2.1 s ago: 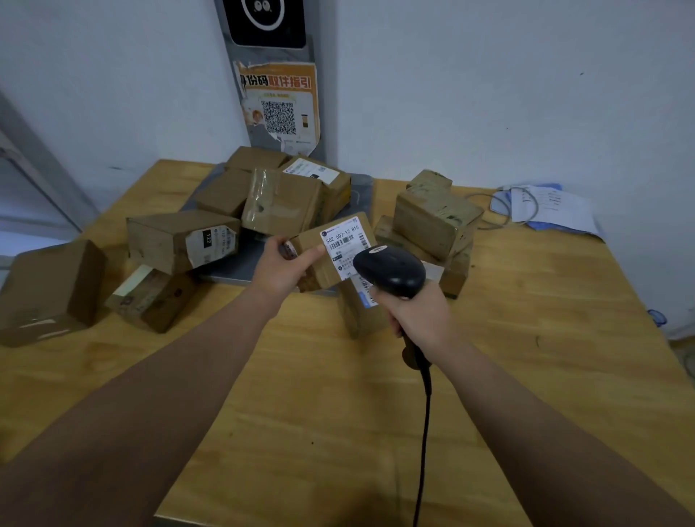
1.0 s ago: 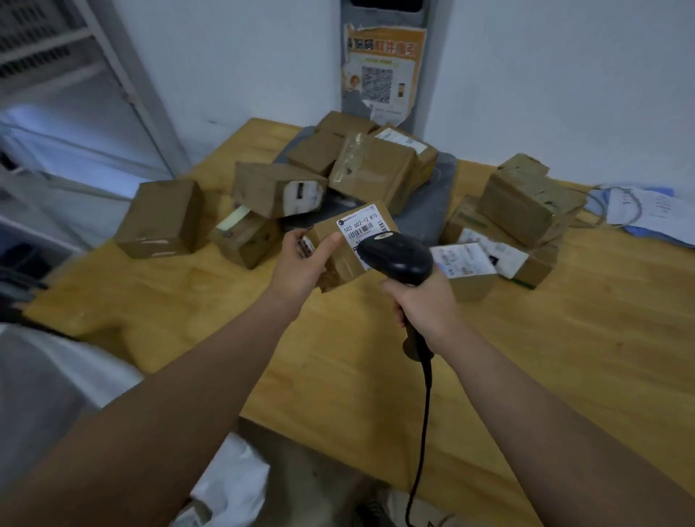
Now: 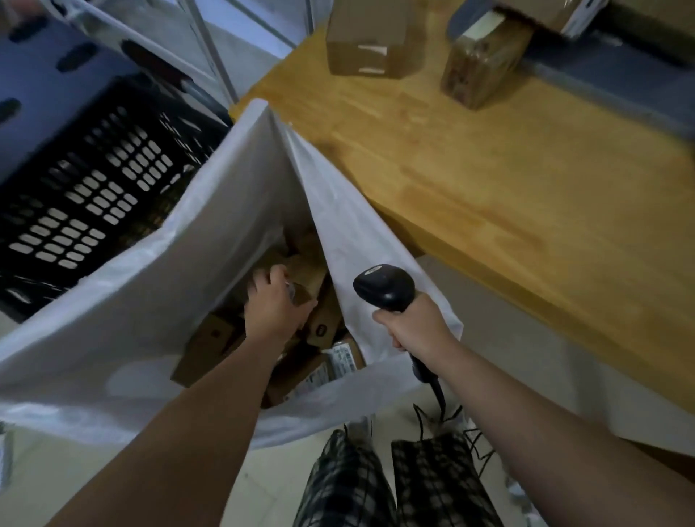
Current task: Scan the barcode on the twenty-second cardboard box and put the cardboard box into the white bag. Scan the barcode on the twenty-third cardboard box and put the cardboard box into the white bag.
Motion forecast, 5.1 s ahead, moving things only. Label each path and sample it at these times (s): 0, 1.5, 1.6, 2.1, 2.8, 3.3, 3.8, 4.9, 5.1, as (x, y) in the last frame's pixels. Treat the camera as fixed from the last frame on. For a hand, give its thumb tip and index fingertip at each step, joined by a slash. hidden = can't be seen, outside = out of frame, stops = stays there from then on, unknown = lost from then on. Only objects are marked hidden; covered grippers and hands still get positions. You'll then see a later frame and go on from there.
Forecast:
black handheld barcode scanner: (387, 289) outside outside (648, 71) (688, 117) outside outside stops
small cardboard box with yellow note: (485, 58) (485, 58) (490, 50) (497, 97) (550, 146) (619, 178) stops
left hand: (314, 298)/(284, 273) (554, 81)/(524, 55) (530, 74)/(499, 36) (509, 120)/(490, 58) (588, 137)/(547, 100) (637, 202)/(645, 151) (630, 215)/(643, 164) (626, 216)/(644, 164) (631, 218)/(650, 161)
right hand: (380, 315)/(391, 320) outside (676, 79)/(683, 93) (622, 97)/(629, 100) (651, 139)/(660, 145) outside outside stops

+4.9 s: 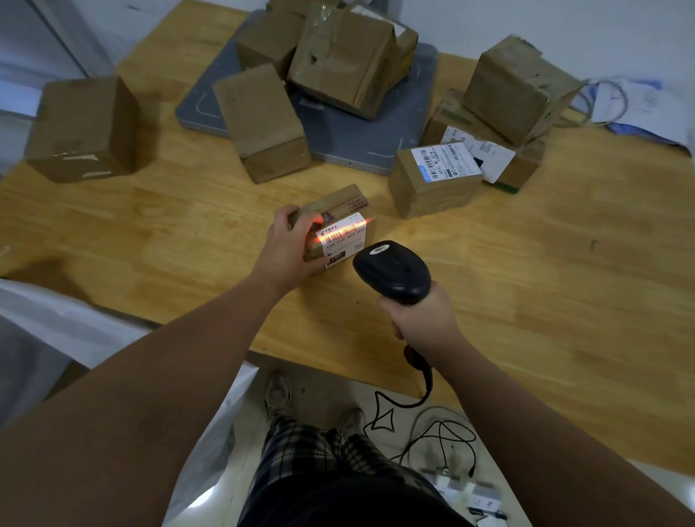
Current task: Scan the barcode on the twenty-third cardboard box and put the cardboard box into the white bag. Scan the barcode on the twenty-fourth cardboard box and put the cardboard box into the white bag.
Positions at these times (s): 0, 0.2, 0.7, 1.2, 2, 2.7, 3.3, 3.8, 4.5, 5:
black handheld barcode scanner: (394, 274) (395, 271) (414, 241) (394, 241) (76, 420) (159, 408) (264, 265) (382, 119) (379, 132) (354, 164)
small cardboard box with yellow note: (335, 225) (332, 222) (348, 208) (337, 217) (19, 470) (66, 422) hidden hidden hidden hidden
long cardboard box labelled 122: (262, 123) (262, 123) (262, 123) (262, 123) (262, 123) (262, 123) (262, 123) (263, 116) (265, 124) (325, 196)
left hand: (323, 262)/(318, 219) (323, 265)/(319, 217) (333, 237)/(325, 190) (324, 236)/(309, 194) (17, 468)/outside (96, 438)/(94, 419) (162, 281)/(161, 250) (298, 148)/(266, 126) (295, 146)/(256, 111) (303, 183)/(290, 189)
right hand: (375, 297)/(383, 295) (377, 294)/(386, 298) (395, 269)/(406, 279) (373, 268)/(385, 281) (78, 452)/(74, 465) (156, 432)/(161, 419) (263, 296)/(263, 296) (367, 148)/(375, 150) (359, 156)/(366, 166) (334, 182)/(342, 176)

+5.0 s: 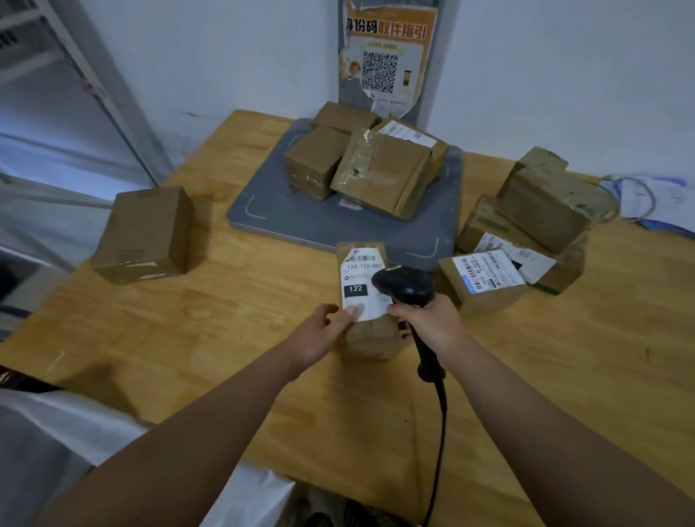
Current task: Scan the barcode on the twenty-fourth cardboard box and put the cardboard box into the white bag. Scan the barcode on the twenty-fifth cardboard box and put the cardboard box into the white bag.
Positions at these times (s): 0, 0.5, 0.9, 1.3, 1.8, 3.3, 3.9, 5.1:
black handheld barcode scanner: (406, 288) (407, 283) (400, 301) (403, 306) (408, 310) outside outside (364, 288)
long cardboard box labelled 122: (367, 300) (374, 308) (375, 319) (376, 319) (380, 318) outside outside hidden
left hand: (356, 305)/(337, 300) (364, 262)/(352, 245) (345, 267)/(341, 265) (344, 269)/(342, 267) (339, 262)/(339, 261) outside outside (303, 302)/(295, 283)
right hand: (386, 305)/(393, 298) (391, 311)/(394, 314) (378, 323)/(389, 327) (381, 330)/(391, 336) (385, 328)/(393, 324) outside outside (344, 307)/(352, 327)

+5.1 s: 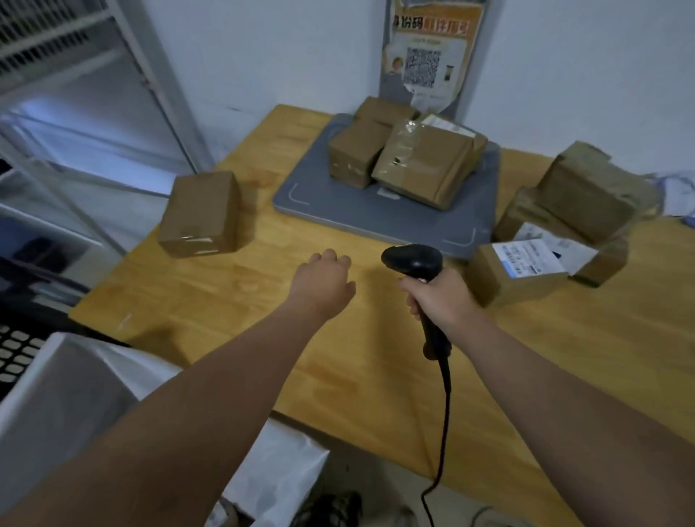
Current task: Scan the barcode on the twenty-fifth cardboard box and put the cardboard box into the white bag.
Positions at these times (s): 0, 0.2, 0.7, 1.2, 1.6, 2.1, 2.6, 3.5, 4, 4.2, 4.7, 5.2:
black handheld barcode scanner: (416, 264) (348, 214) (273, 190) (324, 234) (417, 292) (484, 331) (511, 329) (470, 323) (471, 321) (473, 319) (471, 315) (461, 314)
wide cardboard box labelled 010: (200, 213) (200, 213) (203, 212) (244, 241) (370, 274) (420, 313) (436, 344) (444, 345) (442, 352) (442, 352) (442, 352) (435, 354)
left hand: (354, 277)/(345, 260) (289, 242)/(279, 228) (237, 217)/(203, 187) (273, 261)/(252, 217) (375, 276)/(356, 256) (426, 318)/(383, 293) (418, 328)/(425, 292) (386, 302)/(384, 281) (353, 315)/(347, 300) (357, 316)/(350, 301) (369, 318)/(356, 304) (419, 340)/(393, 342)
right hand: (396, 281)/(402, 300) (331, 234)/(338, 248) (261, 204)/(265, 214) (308, 244)/(308, 252) (395, 305)/(389, 301) (452, 353)/(451, 353) (485, 359)/(494, 360) (468, 356)/(476, 367) (467, 349)/(480, 360) (468, 348)/(478, 356) (465, 344)/(469, 346) (455, 340)/(456, 338)

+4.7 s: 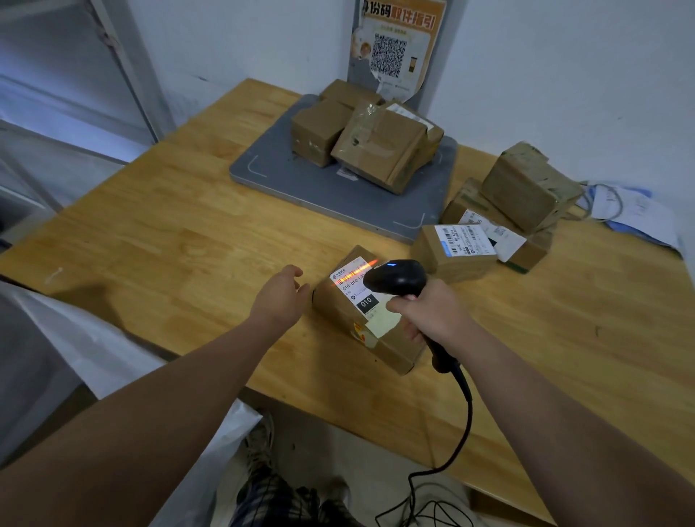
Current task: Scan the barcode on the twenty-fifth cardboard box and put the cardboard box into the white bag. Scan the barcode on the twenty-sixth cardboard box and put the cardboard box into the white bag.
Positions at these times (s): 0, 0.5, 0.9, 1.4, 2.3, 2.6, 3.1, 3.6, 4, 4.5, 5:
black handheld barcode scanner: (397, 278) (392, 280) (311, 332) (94, 429) (125, 429) (132, 419) (244, 366) (500, 299) (560, 280) (529, 255) (486, 275)
wide cardboard box labelled 010: (369, 310) (363, 314) (241, 341) outside (42, 435) (52, 440) stops
small cardboard box with blue-striped label: (455, 252) (455, 252) (455, 252) (455, 252) (455, 252) (455, 252) (455, 252) (455, 252) (455, 252) (458, 263) (434, 290)
left hand: (308, 282)/(298, 269) (352, 304)/(332, 309) (236, 347)/(209, 309) outside (69, 470)/(97, 428) (40, 464)/(49, 429) (144, 366)/(158, 343) (378, 293)/(378, 274) (452, 279)/(429, 237) (440, 274)/(452, 227) (427, 261)/(412, 256)
right hand: (390, 304)/(394, 307) (384, 304)/(386, 302) (287, 358)/(287, 358) (65, 464)/(82, 444) (110, 458)/(124, 447) (118, 446)/(131, 445) (229, 389)/(231, 400) (477, 318)/(476, 326) (542, 301)/(541, 306) (512, 269)/(514, 264) (467, 290)/(468, 283)

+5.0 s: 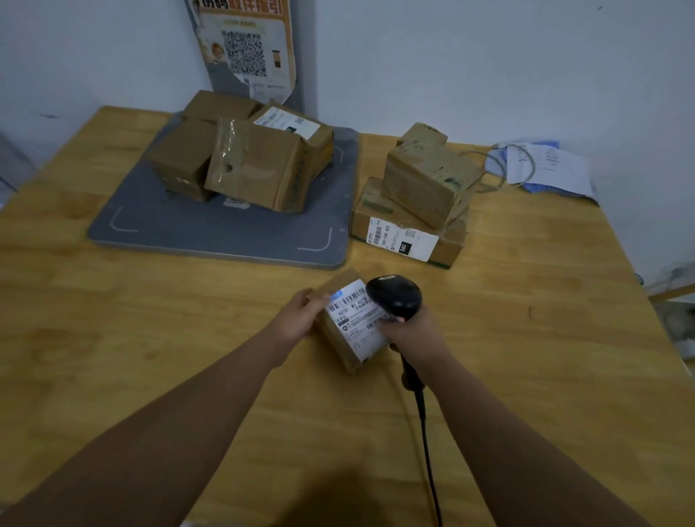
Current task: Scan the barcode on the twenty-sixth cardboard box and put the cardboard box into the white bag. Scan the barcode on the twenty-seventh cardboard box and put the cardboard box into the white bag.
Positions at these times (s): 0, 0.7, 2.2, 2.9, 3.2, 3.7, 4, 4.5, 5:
black handheld barcode scanner: (396, 298) (418, 329) (306, 437) outside outside outside outside (358, 413) (529, 287)
small cardboard box with blue-striped label: (353, 319) (346, 298) (246, 402) outside outside outside hidden hidden hidden
left hand: (332, 297)/(319, 289) (338, 279)/(326, 260) (233, 419)/(195, 387) outside outside outside outside (266, 411)/(260, 369) (412, 297)/(401, 267)
right hand: (380, 321)/(380, 312) (397, 347)/(407, 359) (284, 463)/(307, 494) outside outside outside outside (333, 441)/(342, 451) (501, 308)/(503, 317)

